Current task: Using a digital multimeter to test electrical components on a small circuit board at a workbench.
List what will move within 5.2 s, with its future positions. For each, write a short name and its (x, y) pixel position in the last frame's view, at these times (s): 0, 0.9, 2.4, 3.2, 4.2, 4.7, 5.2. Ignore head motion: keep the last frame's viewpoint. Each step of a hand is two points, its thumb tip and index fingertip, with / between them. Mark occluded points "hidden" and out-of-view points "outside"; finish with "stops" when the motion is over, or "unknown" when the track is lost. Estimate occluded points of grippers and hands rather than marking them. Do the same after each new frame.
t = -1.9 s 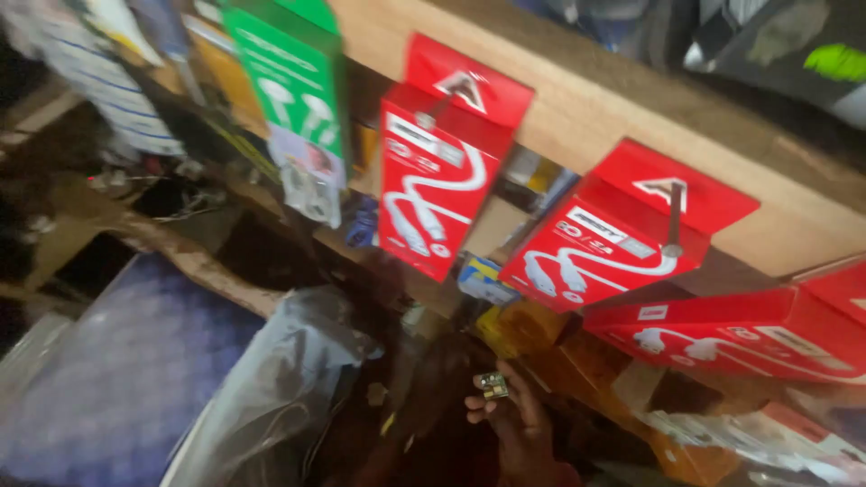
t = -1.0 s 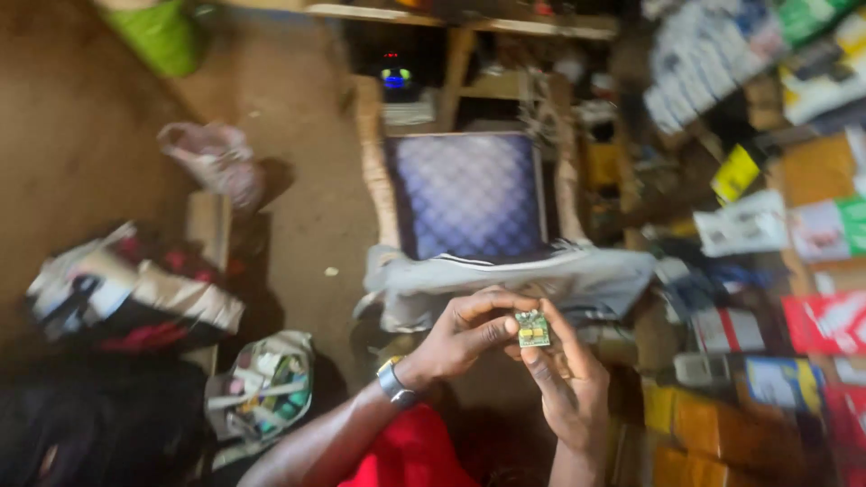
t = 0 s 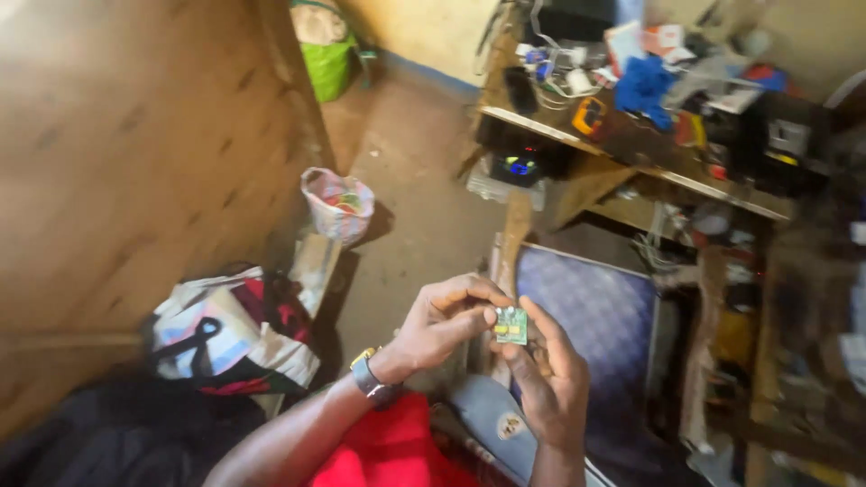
small green circuit board: (510, 326) (472, 125) outside outside (612, 30) (586, 122) (629, 182)
left hand: (494, 317)/(507, 307) (459, 110)/(461, 111) outside outside outside (588, 107)/(584, 111) (624, 175)/(623, 178)
right hand: (507, 349)/(525, 303) (483, 144)/(473, 109) outside outside (591, 45)/(570, 48) (585, 137)/(575, 123) (627, 192)/(618, 175)

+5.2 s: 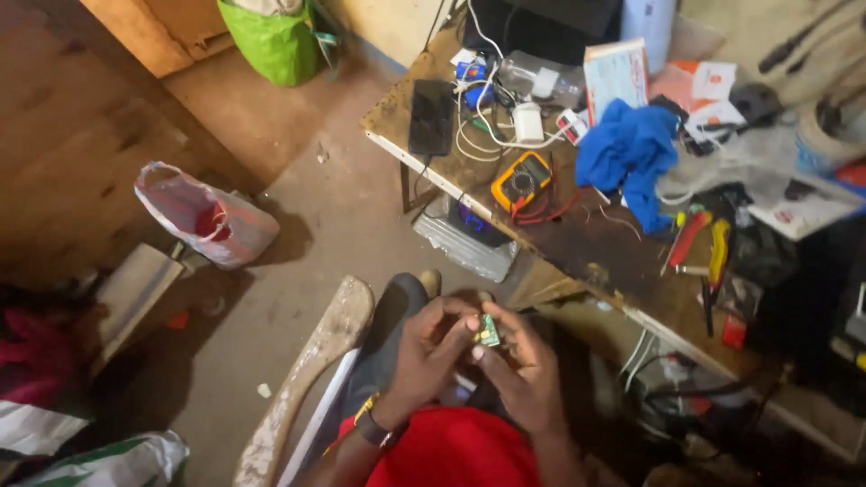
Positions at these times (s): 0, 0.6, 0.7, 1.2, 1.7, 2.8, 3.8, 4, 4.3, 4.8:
small green circuit board: (487, 330) (545, 312) (549, 294) (513, 298) (512, 251) (497, 263) (485, 273) (493, 274) (492, 276) (490, 284)
blue cloth: (626, 153) (626, 153) (626, 153) (627, 147) (739, 86) (758, 64) stops
white paper strip: hidden hidden hidden hidden (645, 163) (646, 159) (733, 83) (661, 116) (662, 131) (659, 109)
clear plastic bag: (737, 169) (737, 169) (737, 169) (737, 169) (737, 169) (737, 169) (787, 164) (769, 176) (795, 175) (744, 164)
left hand: (473, 318)/(474, 320) (539, 300)/(541, 298) (547, 280)/(548, 279) (504, 277)/(505, 282) (504, 241)/(503, 250) (491, 254)/(491, 263) (479, 262)/(479, 267) (485, 263)/(485, 267) (485, 265)/(486, 270) (483, 271)/(484, 275)
right hand: (477, 349)/(485, 306) (533, 327)/(545, 292) (540, 310)/(551, 276) (611, 185)/(653, 135) (731, 96)/(752, 64) (661, 136)/(677, 114) (738, 142)/(744, 124) (691, 154)/(690, 143) (694, 156)/(690, 141) (681, 201)/(682, 196)

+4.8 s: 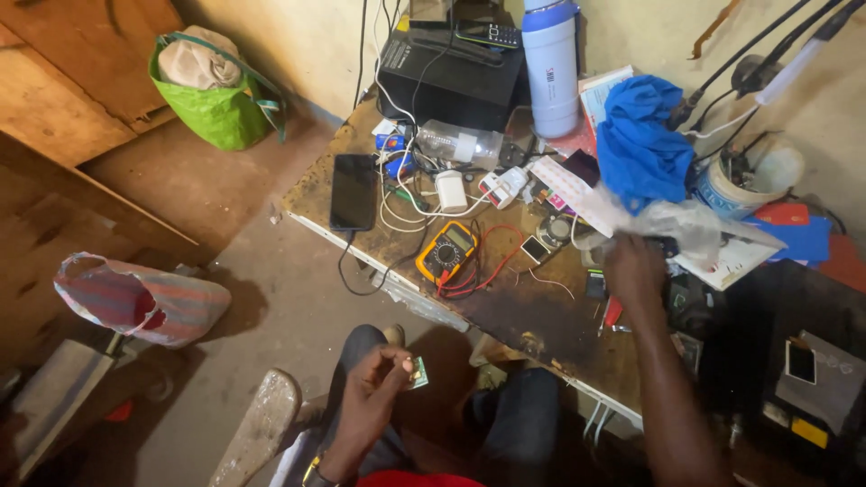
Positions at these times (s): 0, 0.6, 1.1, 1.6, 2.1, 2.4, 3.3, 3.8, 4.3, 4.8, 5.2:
small green circuit board: (417, 372) (417, 372) (417, 374) (405, 371) (415, 373) (426, 381) (416, 383) (485, 354) (527, 312) stops
clear plastic bag: (659, 223) (659, 223) (659, 223) (659, 223) (659, 223) (659, 223) (710, 209) (687, 236) stops
small clear plastic container: hidden (592, 250) (531, 235) (559, 233) (546, 223) (531, 219) (519, 215) stops
left hand: (408, 359)/(411, 362) (408, 362)/(411, 365) (407, 363)/(411, 367) (396, 361)/(400, 363) (407, 362)/(410, 365) (416, 368)/(418, 373) (405, 371)/(409, 376) (474, 348)/(471, 344) (527, 303)/(530, 302) (523, 303)/(530, 298) (526, 311)/(539, 298)
right hand: (616, 249)/(617, 244) (585, 259)/(615, 238) (534, 245)/(549, 222) (557, 242)/(565, 225) (548, 247)/(561, 217) (530, 234)/(558, 207) (647, 223)/(659, 216) (554, 322)/(552, 316) (536, 321)/(538, 301) stops

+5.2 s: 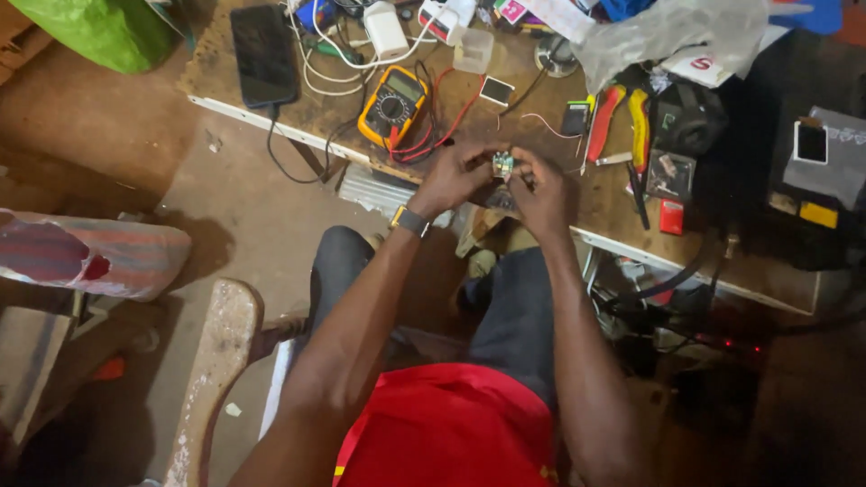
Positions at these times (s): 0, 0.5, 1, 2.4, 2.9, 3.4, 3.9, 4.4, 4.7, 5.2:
right hand: (512, 177)/(514, 150) (513, 176)/(516, 154) (510, 177)/(515, 154) (502, 180)/(511, 176) (500, 182)/(512, 172) (498, 181)/(512, 167) stops

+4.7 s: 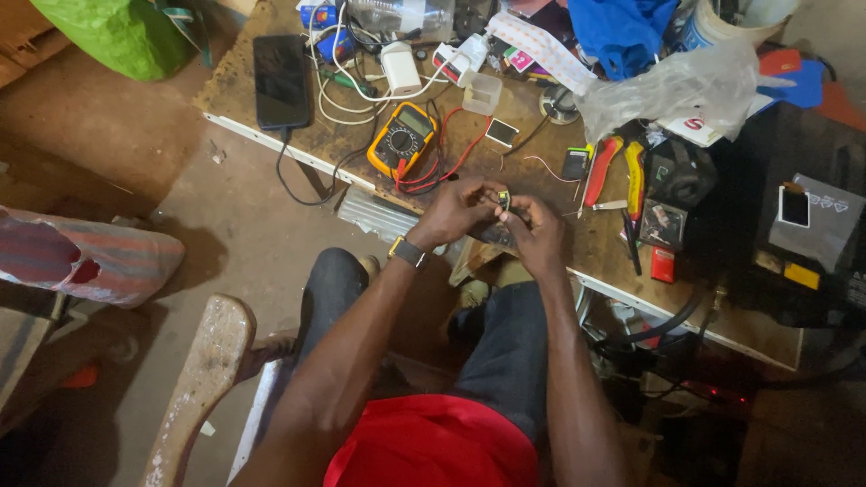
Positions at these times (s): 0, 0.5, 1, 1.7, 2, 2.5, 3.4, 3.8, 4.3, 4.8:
left hand: (503, 211)/(504, 186) (503, 214)/(500, 184) (498, 203)/(499, 190) (494, 200)/(500, 191) (491, 198)/(500, 184) (493, 200)/(500, 185) (492, 199)/(498, 185) (493, 201)/(499, 186) (491, 198)/(498, 186) (499, 203)/(497, 183)
right hand: (503, 215)/(506, 203) (499, 213)/(507, 203) (499, 216)/(511, 202) (504, 214)/(512, 202) (506, 213)/(512, 200) (505, 211)/(512, 200) (504, 215)/(522, 187) (503, 217)/(521, 180) (501, 216)/(508, 186) (510, 214)/(504, 193)

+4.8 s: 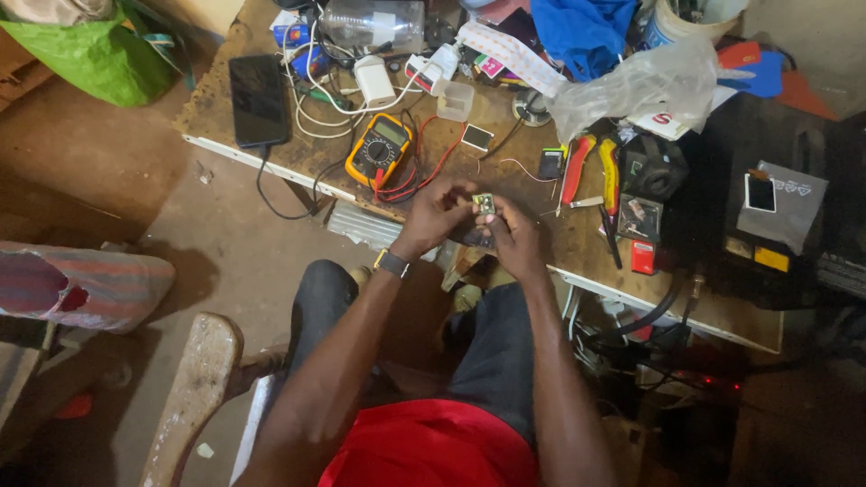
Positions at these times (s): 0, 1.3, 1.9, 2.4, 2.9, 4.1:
left hand: (479, 206)/(476, 186) (476, 209)/(471, 201) (479, 213)/(475, 207) (397, 182)/(394, 170) (402, 179)/(368, 132) (327, 194)/(335, 208)
right hand: (490, 216)/(482, 195) (486, 221)/(487, 192) (492, 214)/(491, 193) (490, 208)/(498, 186) (491, 210)/(498, 194) (511, 213)/(513, 205)

